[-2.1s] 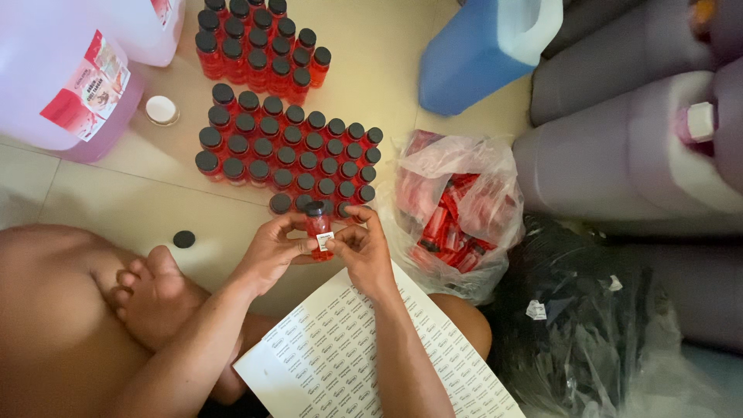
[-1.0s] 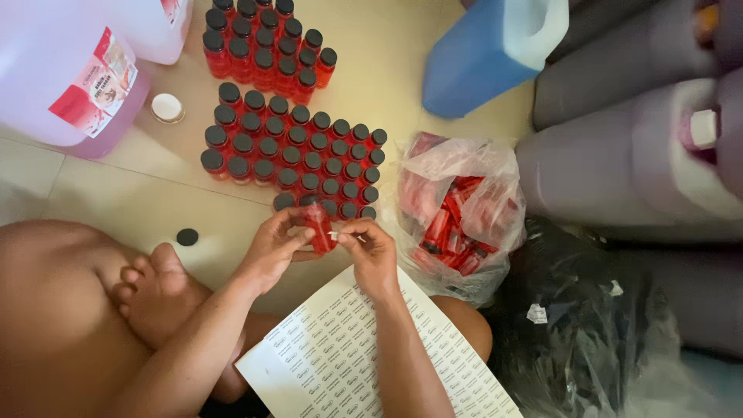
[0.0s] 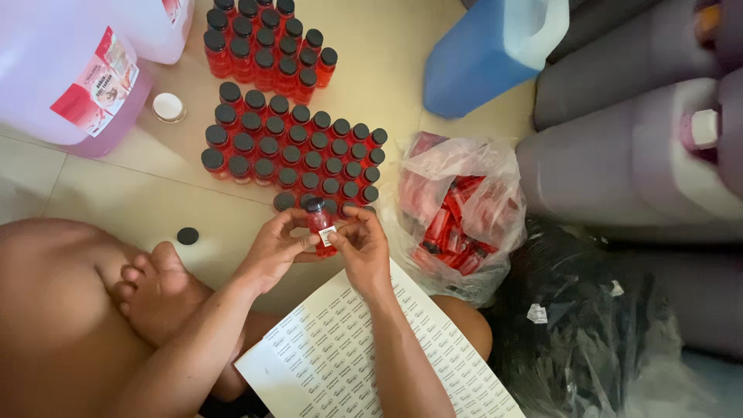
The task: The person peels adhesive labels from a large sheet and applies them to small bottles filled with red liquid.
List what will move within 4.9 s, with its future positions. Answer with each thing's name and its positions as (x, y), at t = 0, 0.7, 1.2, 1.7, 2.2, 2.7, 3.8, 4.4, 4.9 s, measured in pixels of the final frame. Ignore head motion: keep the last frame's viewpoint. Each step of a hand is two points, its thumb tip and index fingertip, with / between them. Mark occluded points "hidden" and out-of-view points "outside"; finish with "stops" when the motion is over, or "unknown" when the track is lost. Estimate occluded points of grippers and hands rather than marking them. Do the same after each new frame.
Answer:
small red bottle with black cap: (320, 226) (322, 228) (321, 230) (321, 232) (315, 234) (310, 230) (307, 227) (297, 226) (248, 203)
small white label: (327, 236) (329, 234) (325, 237) (321, 240) (317, 246) (315, 242) (315, 239) (301, 234) hidden
left hand: (322, 234)/(316, 215) (324, 239)/(318, 219) (324, 242)/(322, 219) (321, 233)/(325, 219) (312, 233)/(320, 222) (305, 231)/(310, 221) (313, 233)/(302, 217) (297, 226)/(298, 213) (259, 211)/(255, 185)
right hand: (326, 235)/(345, 208) (322, 237)/(342, 211) (321, 242)/(334, 218) (330, 231)/(333, 220) (324, 235)/(324, 221) (309, 257)/(325, 224) (318, 246)/(319, 240) (323, 245)/(325, 228) (331, 239)/(331, 225)

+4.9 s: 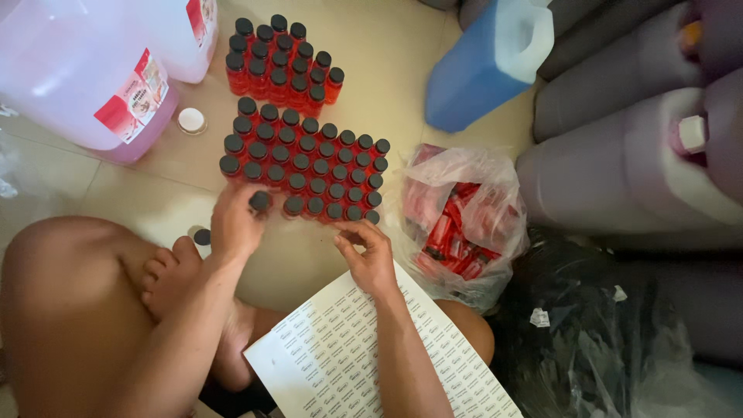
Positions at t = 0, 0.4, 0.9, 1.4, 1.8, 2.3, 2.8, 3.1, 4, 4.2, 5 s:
small red bottle with black cap: (298, 91) (298, 91) (298, 91) (298, 91) (298, 91) (298, 91) (298, 91) (298, 91) (304, 80) (305, 78) (248, 228)
small red bottle with black cap: (316, 101) (316, 101) (316, 101) (316, 101) (316, 101) (316, 101) (316, 101) (316, 101) (316, 101) (330, 93) (272, 249)
large white label sheet: (371, 352) (371, 352) (384, 353) (387, 355) (386, 355) (385, 350) (378, 345) (367, 342) stops
small white label: hidden hidden hidden hidden hidden (348, 304) (377, 231) (371, 218) (375, 212) (375, 213) (365, 220)
left hand: (270, 214)/(268, 189) (270, 214)/(258, 188) (295, 340)/(304, 326) (300, 335)/(308, 310) (302, 334)/(310, 306) (304, 340)/(313, 313) (292, 329)/(312, 310) (309, 244)/(304, 222) (324, 102)/(309, 101) (337, 95)/(329, 86) (276, 253)/(266, 240)
right hand: (336, 238)/(336, 224) (351, 230)/(351, 220) (358, 297)/(353, 287) (320, 304)/(313, 293) (325, 304)/(322, 302) (343, 306)/(339, 305) (387, 234)/(386, 227) (377, 221)/(379, 221) (379, 213)/(381, 213) (380, 215)/(381, 214) (369, 221)/(372, 217)

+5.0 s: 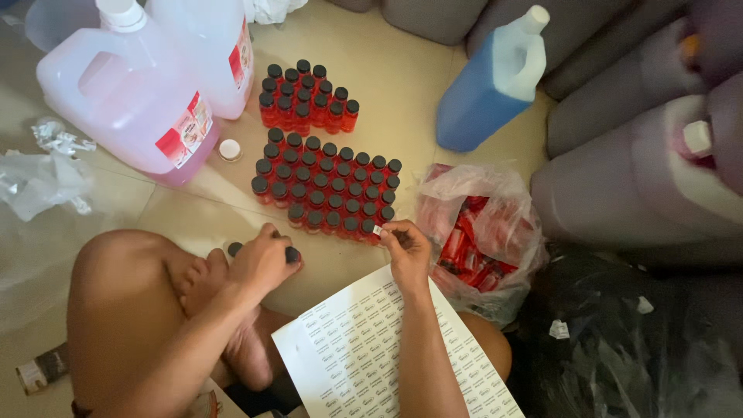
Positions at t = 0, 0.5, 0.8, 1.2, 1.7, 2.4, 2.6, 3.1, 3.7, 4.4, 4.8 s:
small red bottle with black cap: (273, 240) (265, 231) (319, 234) (344, 239) (331, 246) (337, 245) stops
small white label: (377, 230) (379, 232) (385, 243) (372, 253) (357, 247) (357, 246) (356, 246) (358, 245) (358, 247) (349, 260) (346, 260)
left hand: (297, 262)/(289, 251) (265, 237)/(271, 200) (308, 227)/(305, 189) (335, 228)/(341, 221) (330, 252)/(328, 234) (331, 250)/(328, 229) (329, 244)/(332, 228) (329, 248)/(334, 240) (336, 252)/(337, 233) (340, 262)/(331, 237) (343, 264)/(332, 241)
right hand: (381, 231)/(383, 227) (379, 232)/(383, 227) (385, 244)/(390, 241) (372, 254)/(378, 250) (358, 249)/(364, 247) (360, 246)/(364, 242) (359, 246)/(363, 243) (361, 245)/(365, 243) (356, 246)/(361, 238) (350, 259)/(354, 254) (346, 261)/(351, 241)

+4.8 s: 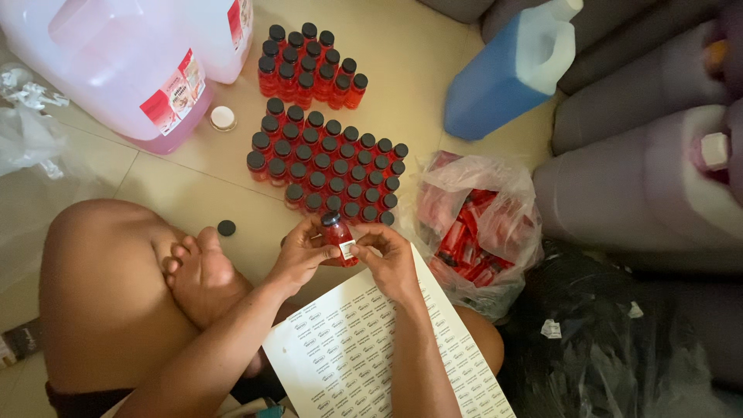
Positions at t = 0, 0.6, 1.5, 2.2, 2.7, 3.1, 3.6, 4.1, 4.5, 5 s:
small red bottle with black cap: (340, 238) (340, 238) (343, 239) (340, 237) (338, 235) (340, 237) (341, 237) (342, 239) (342, 240) (310, 241)
small white label: (348, 248) (346, 246) (346, 248) (343, 246) (346, 250) (346, 246) (346, 246) (347, 246) (344, 249) (315, 255)
left hand: (343, 251)/(333, 227) (343, 251)/(331, 227) (345, 248)/(341, 229) (340, 241)/(332, 224) (338, 239)/(333, 220) (339, 241)/(334, 223) (340, 243)/(335, 227) (341, 246)/(335, 227) (345, 249)/(343, 226) (321, 261)/(311, 228)
right hand: (348, 250)/(354, 229) (349, 249)/(362, 219) (343, 251)/(355, 229) (350, 243)/(349, 241) (352, 248)/(358, 239) (350, 245)/(364, 227) (349, 246)/(364, 225) (340, 251)/(362, 227) (347, 244)/(356, 229) (323, 259)/(331, 243)

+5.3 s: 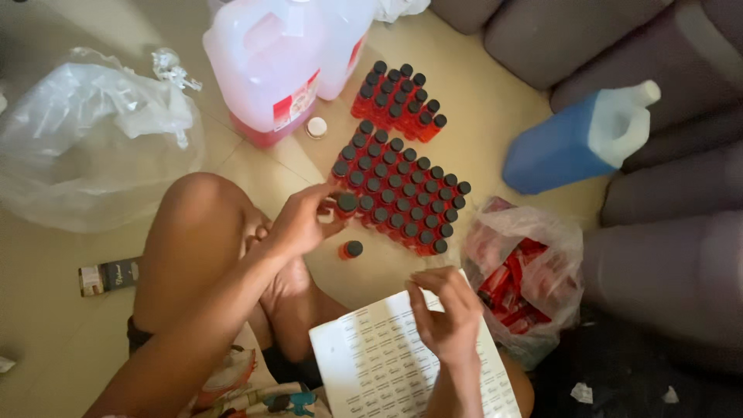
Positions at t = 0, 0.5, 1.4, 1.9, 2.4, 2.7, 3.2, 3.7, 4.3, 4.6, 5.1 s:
small red bottle with black cap: (351, 250) (351, 250) (351, 250) (351, 250) (351, 250) (351, 250) (351, 251) (390, 258) (394, 252) stops
large white label sheet: (409, 362) (409, 362) (420, 370) (435, 366) (436, 368) (433, 367) (423, 367) stops
small white label: hidden hidden hidden hidden (397, 290) (392, 290) (430, 266) (410, 272) (420, 268) (412, 268) (410, 264)
left hand: (350, 220)/(353, 196) (336, 207)/(345, 194) (350, 331)/(347, 332) (387, 297)/(386, 287) (391, 312)/(391, 293) (383, 309)/(383, 294) (353, 261)/(354, 244) (392, 272)/(392, 245) (388, 254)/(395, 244) (389, 250)/(400, 241) (390, 259)/(394, 239)
right hand: (411, 284)/(414, 279) (372, 233)/(376, 226) (385, 285)/(378, 282) (393, 288)/(391, 272) (392, 291)/(390, 289) (399, 295)/(395, 291) (430, 270)/(437, 261) (409, 274)/(419, 273) (422, 267)/(425, 262) (413, 268)/(418, 267) (409, 265)/(415, 266)

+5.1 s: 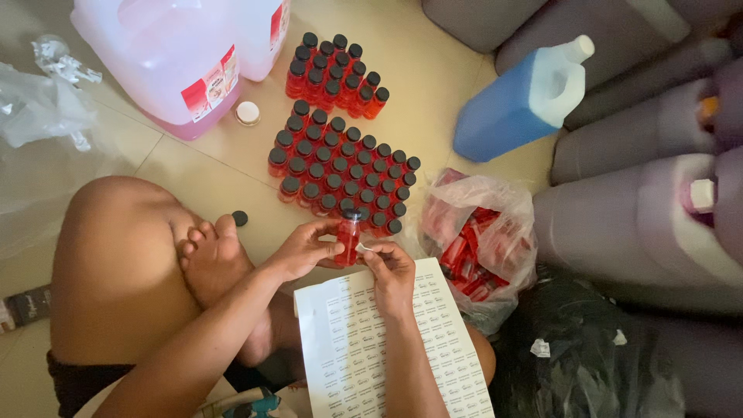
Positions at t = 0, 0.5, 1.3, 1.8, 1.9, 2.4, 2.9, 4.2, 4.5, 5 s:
small red bottle with black cap: (348, 237) (349, 241) (348, 241) (350, 241) (350, 241) (349, 240) (349, 242) hidden (269, 187) (269, 187)
small white label: (363, 248) (354, 254) (352, 252) (353, 250) (353, 249) (350, 246) (346, 250) hidden hidden hidden
left hand: (344, 245)/(347, 223) (346, 256)/(344, 227) (349, 257)/(342, 226) (349, 254)/(345, 225) (351, 254)/(347, 226) (347, 249)/(346, 225) (349, 249)/(353, 229) (268, 198)/(270, 167) (273, 161)/(248, 119) (356, 87)/(366, 77)
right hand: (362, 250)/(369, 250) (354, 252)/(364, 241) (353, 252)/(370, 236) (353, 251)/(364, 239) (352, 250)/(357, 241) (349, 253)/(368, 233) (359, 246)/(364, 234) (370, 130)/(372, 122) (374, 114)/(385, 92) (362, 104)/(370, 86)

